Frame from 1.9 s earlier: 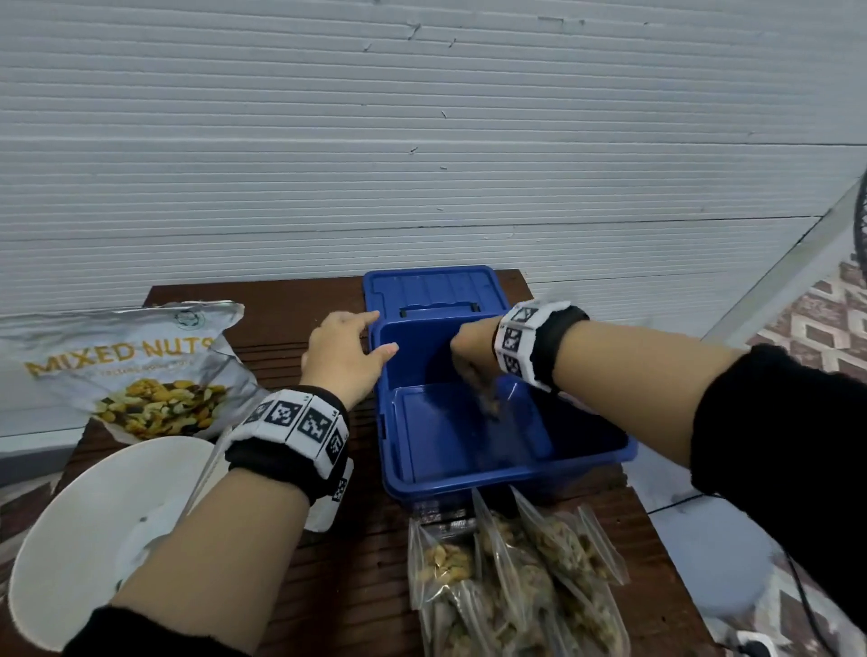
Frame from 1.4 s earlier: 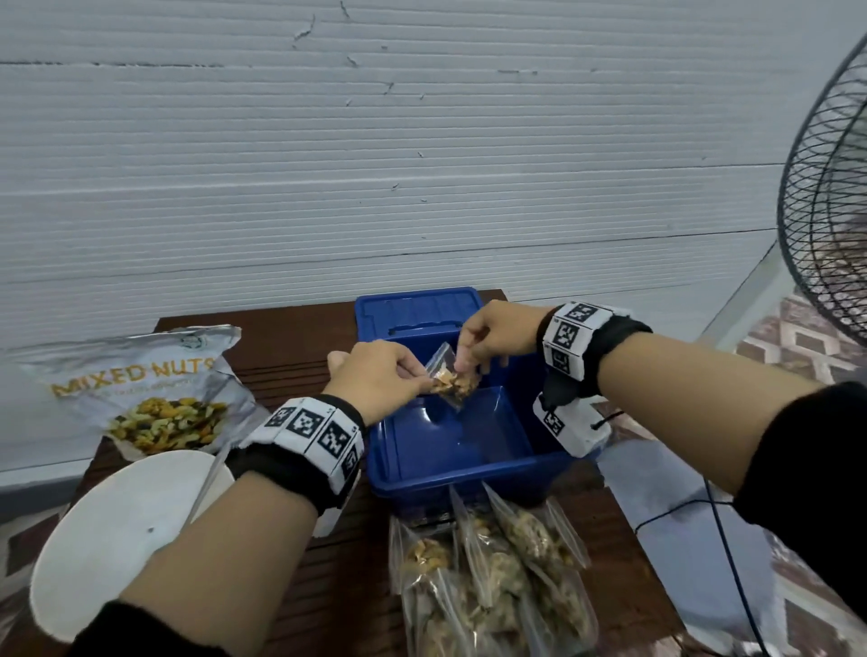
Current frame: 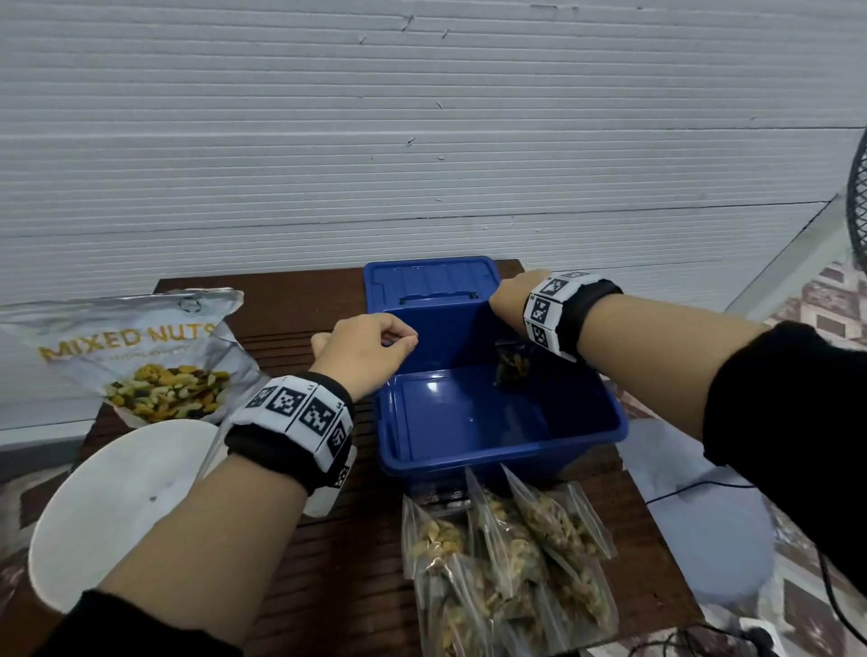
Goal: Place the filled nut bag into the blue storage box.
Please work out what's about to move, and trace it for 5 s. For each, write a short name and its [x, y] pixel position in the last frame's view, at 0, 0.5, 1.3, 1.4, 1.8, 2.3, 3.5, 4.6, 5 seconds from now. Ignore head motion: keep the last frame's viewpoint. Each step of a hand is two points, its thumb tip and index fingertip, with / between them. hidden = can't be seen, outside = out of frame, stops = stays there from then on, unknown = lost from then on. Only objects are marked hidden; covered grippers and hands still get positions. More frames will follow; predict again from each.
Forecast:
small clear bag of nuts: [512, 363] [517, 358] [556, 423] [564, 437] [564, 437] [564, 437] [564, 437] hidden hidden
small clear bag of nuts: [546, 516] [546, 516] [546, 516] [546, 516] [551, 536] [529, 477] [543, 515] [538, 375] [521, 368]
left hand: [415, 332]/[417, 339] [415, 335]/[416, 341] [466, 427]/[465, 418] [474, 449]/[475, 445] [494, 486]/[491, 478] [521, 463]/[520, 465] [560, 491]/[557, 500] [396, 369]/[382, 351] [396, 372]/[371, 334]
right hand: [533, 330]/[527, 317] [529, 325]/[532, 316] [506, 443]/[520, 443] [510, 474]/[549, 483] [530, 525]/[555, 537] [564, 469]/[562, 479] [548, 473]/[556, 487] [540, 357]/[537, 350] [523, 364]/[527, 353]

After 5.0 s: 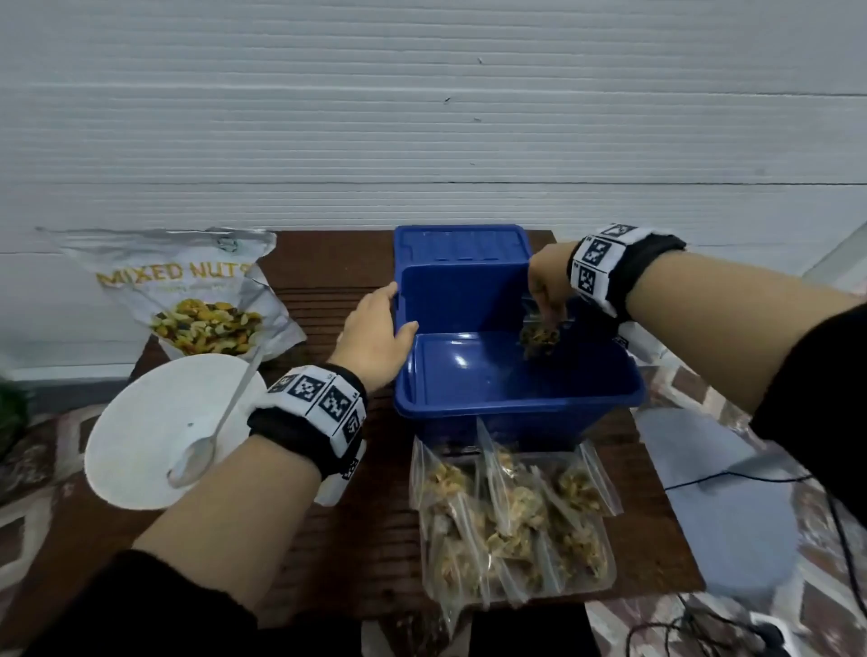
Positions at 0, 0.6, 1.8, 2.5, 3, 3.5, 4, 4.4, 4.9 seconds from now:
small clear bag of nuts: [540, 333] [540, 335] [577, 414] [577, 414] [577, 414] [577, 414] [577, 414] [577, 414] hidden
small clear bag of nuts: [519, 501] [519, 501] [496, 492] [521, 506] [527, 503] [534, 514] [530, 505] [532, 496] [550, 407]
left hand: [416, 326]/[394, 289] [416, 322]/[390, 285] [467, 446]/[507, 456] [508, 460]/[511, 486] [509, 460]/[508, 474] [528, 467]/[535, 495] [522, 451]/[530, 475] [515, 444]/[522, 465] [471, 372]/[468, 363]
right hand: [543, 329]/[548, 320] [547, 318]/[549, 299] [475, 522]/[509, 481] [555, 485]/[552, 466] [556, 480]/[591, 459] [536, 480]/[569, 445] [564, 473]/[590, 451] [565, 467]/[588, 433] [559, 369]/[559, 368]

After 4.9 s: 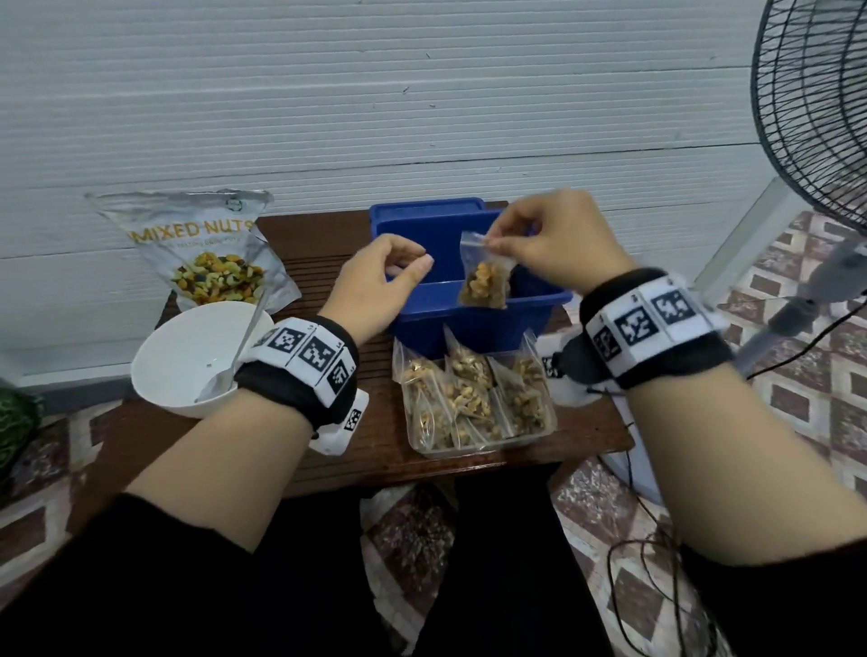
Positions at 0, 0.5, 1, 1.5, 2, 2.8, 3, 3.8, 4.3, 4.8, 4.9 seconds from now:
small clear bag of nuts: [528, 366] [528, 366] [528, 366] [528, 366] [528, 366] [528, 366] [529, 371] [458, 325] [461, 323] [454, 326] [452, 329]
left hand: [427, 261]/[425, 257] [395, 252]/[391, 246] [391, 247]/[393, 242] [392, 248]/[393, 241] [412, 260]/[407, 253] [438, 298]/[434, 290] [448, 316]/[442, 306] [455, 290]/[455, 297] [444, 289]/[439, 304] [446, 291]/[443, 304] [450, 294]/[446, 309]
right hand: [487, 245]/[487, 246] [504, 257]/[509, 253] [505, 272]/[511, 261] [512, 262]/[508, 246] [489, 254]/[509, 248] [523, 351]/[541, 340] [525, 358]/[544, 349] [473, 309]/[479, 302] [473, 303]/[481, 298] [471, 300]/[478, 296] [465, 306]/[470, 299]

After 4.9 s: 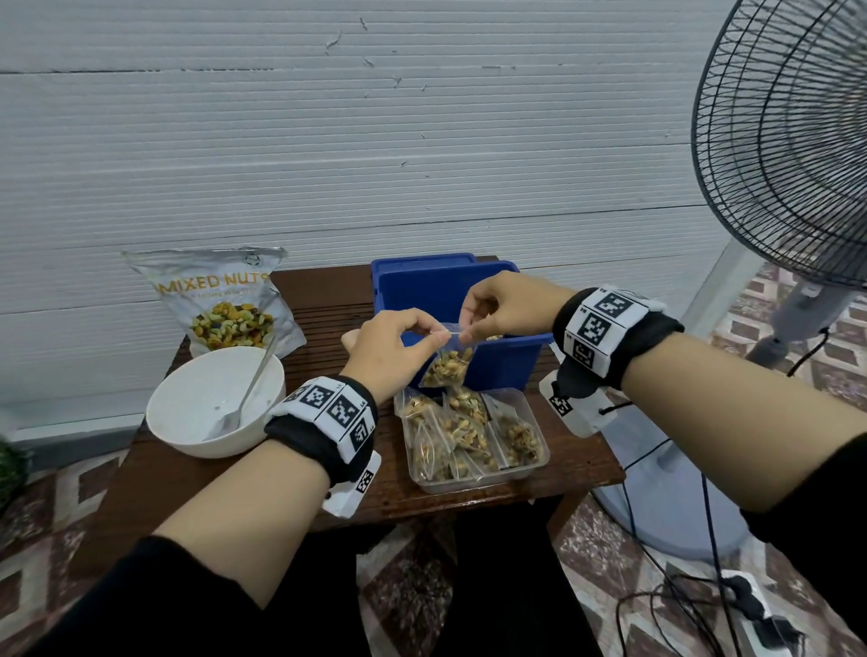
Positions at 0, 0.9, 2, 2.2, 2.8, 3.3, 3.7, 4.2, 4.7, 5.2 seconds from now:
small clear bag of nuts: [448, 363] [493, 287] [489, 317] [489, 319] [489, 319] [489, 319] [489, 319] hidden hidden hidden
small clear bag of nuts: [431, 455] [431, 455] [431, 455] [431, 455] [431, 448] [420, 398] [420, 380] [428, 374] [434, 358] [432, 361]
left hand: [446, 331]/[443, 344] [397, 299]/[399, 298] [393, 311]/[392, 307] [398, 329]/[396, 316] [404, 377]/[406, 364] [429, 368]/[419, 376] [413, 352]/[421, 353] [417, 346]/[425, 346] [420, 332]/[426, 333] [424, 337]/[426, 337]
right hand: [459, 341]/[464, 336] [493, 271]/[492, 265] [464, 298]/[472, 298] [443, 311]/[447, 312] [425, 435]/[415, 437] [437, 366]/[436, 372] [447, 359]/[446, 360] [459, 346]/[453, 345] [461, 334]/[462, 336] [456, 338]/[456, 341]

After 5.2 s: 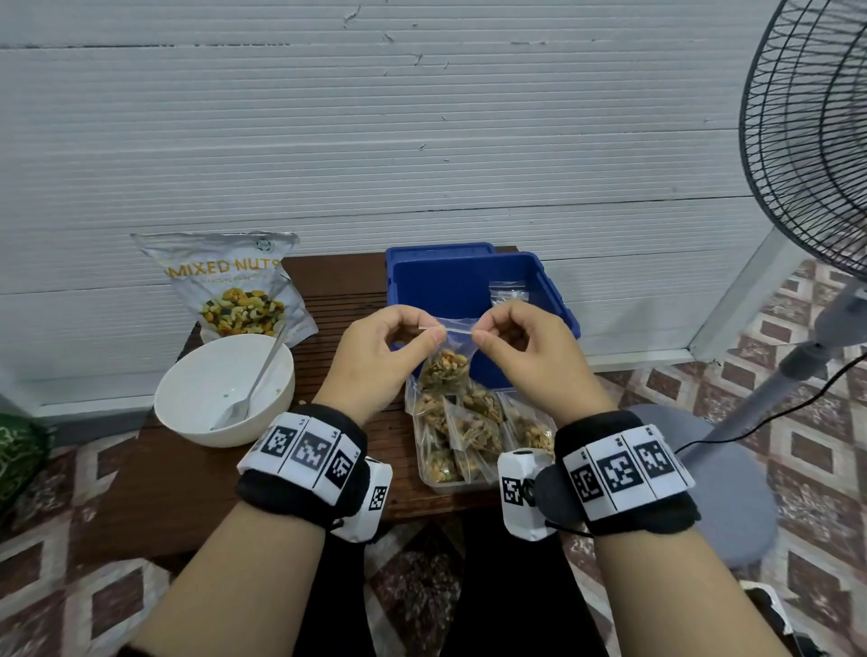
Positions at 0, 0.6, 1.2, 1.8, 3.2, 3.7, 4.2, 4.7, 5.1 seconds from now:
small clear bag of nuts: [447, 359] [456, 363] [512, 283] [517, 323] [513, 315] [513, 315] [513, 315] hidden hidden
small clear bag of nuts: [477, 432] [477, 432] [477, 432] [477, 432] [477, 432] [471, 433] [480, 393] [475, 386] [481, 391]
left hand: [439, 333]/[441, 334] [437, 330]/[451, 333] [399, 290]/[410, 290] [400, 290]/[407, 282] [420, 333]/[426, 318] [454, 419]/[457, 416] [464, 374]/[465, 369] [460, 357]/[461, 363] [467, 357]/[470, 362]
right hand: [473, 335]/[474, 339] [468, 336]/[465, 340] [518, 249]/[517, 254] [536, 299]/[529, 312] [502, 349]/[501, 347] [470, 441]/[471, 425] [486, 383]/[502, 384] [481, 368]/[492, 363] [483, 367]/[483, 367]

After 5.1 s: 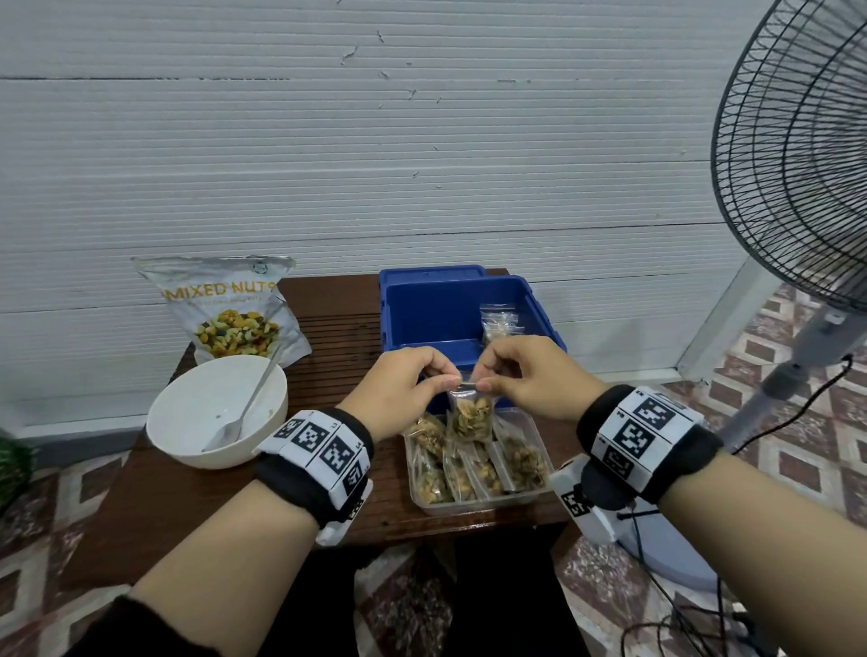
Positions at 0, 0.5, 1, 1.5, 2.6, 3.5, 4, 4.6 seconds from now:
small clear bag of nuts: [471, 412] [466, 403] [517, 303] [520, 344] [518, 339] hidden hidden hidden
small clear bag of nuts: [524, 462] [524, 462] [524, 462] [524, 462] [524, 462] [473, 391] [463, 388] [458, 381]
left hand: [458, 379]/[460, 383] [458, 376]/[460, 378] [403, 310]/[406, 324] [398, 310]/[405, 326] [458, 351]/[453, 349] [474, 359]/[482, 349] [464, 352]/[456, 330] [442, 358]/[441, 337]
right hand: [473, 388]/[473, 389] [467, 381]/[467, 382] [524, 287]/[525, 288] [520, 339]/[519, 340] [503, 336]/[494, 333] [494, 372]/[496, 368] [470, 359]/[475, 362] [472, 354]/[479, 358]

